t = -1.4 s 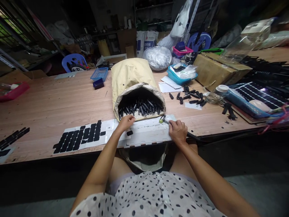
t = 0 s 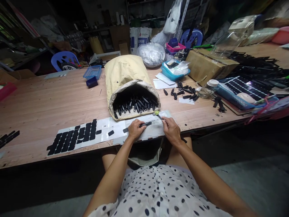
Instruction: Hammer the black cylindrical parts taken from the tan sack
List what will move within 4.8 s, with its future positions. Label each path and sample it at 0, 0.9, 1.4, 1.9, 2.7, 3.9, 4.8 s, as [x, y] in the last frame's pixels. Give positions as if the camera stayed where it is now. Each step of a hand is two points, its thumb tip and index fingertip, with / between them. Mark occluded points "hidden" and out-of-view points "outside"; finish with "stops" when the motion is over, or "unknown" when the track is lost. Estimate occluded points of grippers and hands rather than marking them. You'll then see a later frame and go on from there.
small hammer with yellow tip and black handle: [168, 123] [161, 129] [169, 121] [169, 122] [168, 122] [160, 128] [167, 121]
black cylindrical part: [145, 124] [145, 124] [151, 140] hidden hidden hidden hidden
black cylindrical part: hidden hidden hidden hidden [116, 112] [143, 124] [156, 155]
left hand: [144, 126]/[145, 124] [145, 127]/[145, 125] [153, 143]/[154, 139] [145, 151]/[146, 148] [119, 114]/[117, 114] [143, 126]/[144, 125] [154, 154]/[154, 150]
right hand: [163, 121]/[160, 118] [156, 126]/[153, 123] [164, 120]/[163, 118] [164, 120]/[162, 118] [164, 120]/[162, 118] [155, 126]/[152, 124] [162, 120]/[161, 118]

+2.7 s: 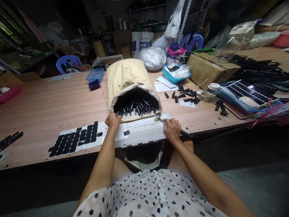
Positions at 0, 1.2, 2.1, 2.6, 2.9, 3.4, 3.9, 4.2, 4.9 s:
small hammer with yellow tip and black handle: [170, 124] [161, 131] [169, 124] [169, 124] [169, 123] [168, 124] [168, 123] [164, 128] [159, 132]
black cylindrical part: [117, 114] [144, 126] [157, 158] hidden hidden hidden hidden hidden hidden
black cylindrical part: hidden hidden hidden hidden hidden [122, 113] [145, 126] stops
left hand: [120, 116]/[118, 116] [144, 129]/[145, 127] [155, 157]/[156, 153] unknown
right hand: [165, 122]/[163, 120] [157, 129]/[153, 127] [164, 122]/[162, 120] [164, 122]/[162, 120] [164, 122]/[162, 120] [164, 122]/[162, 120] [164, 121]/[162, 119] [159, 125]/[155, 120] [154, 129]/[150, 125]

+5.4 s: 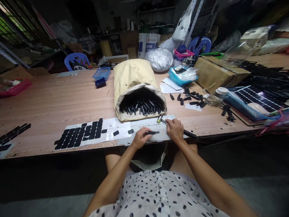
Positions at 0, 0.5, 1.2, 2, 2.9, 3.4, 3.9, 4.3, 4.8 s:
small hammer with yellow tip and black handle: [173, 125] [172, 125] [172, 125] [172, 125] [165, 132] [172, 125] stops
black cylindrical part: hidden hidden hidden [147, 126] [147, 127] [148, 127] [152, 157] hidden hidden
right hand: [167, 123]/[165, 120] [167, 123]/[165, 121] [167, 123]/[165, 121] [166, 123]/[164, 121] [160, 129]/[155, 126] [166, 123]/[164, 120] stops

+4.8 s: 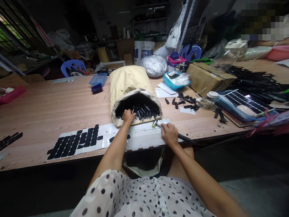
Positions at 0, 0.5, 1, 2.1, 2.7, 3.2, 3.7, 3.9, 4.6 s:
black cylindrical part: [133, 111] [144, 131] [145, 132] [145, 128] [142, 135] [150, 152] hidden hidden hidden
left hand: [135, 113]/[132, 112] [142, 133]/[143, 131] [143, 134]/[144, 131] [142, 128]/[144, 132] [140, 134]/[143, 140] [149, 146]/[149, 158] [147, 156]/[146, 155] [149, 165]/[147, 164] [131, 122]/[131, 123]

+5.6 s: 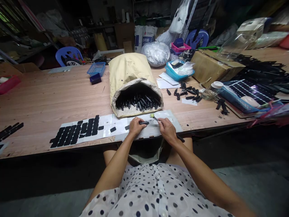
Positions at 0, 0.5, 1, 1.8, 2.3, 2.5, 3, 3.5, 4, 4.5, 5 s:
right hand: [159, 121]/[156, 119] [157, 122]/[153, 120] [155, 123]/[152, 121] [162, 119]/[160, 117] [162, 119]/[161, 118] [162, 120]/[160, 118] [162, 120]/[160, 118] [161, 120]/[160, 118] [161, 119]/[159, 117] [158, 121]/[154, 120] [154, 124]/[150, 120]

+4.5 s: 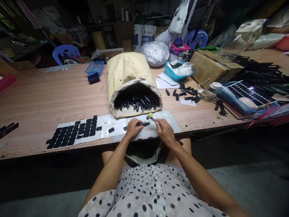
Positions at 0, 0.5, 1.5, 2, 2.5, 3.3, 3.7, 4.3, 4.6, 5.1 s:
small hammer with yellow tip and black handle: [162, 125] [160, 128] [166, 121] stops
black cylindrical part: hidden hidden hidden hidden hidden [137, 106] [144, 123] stops

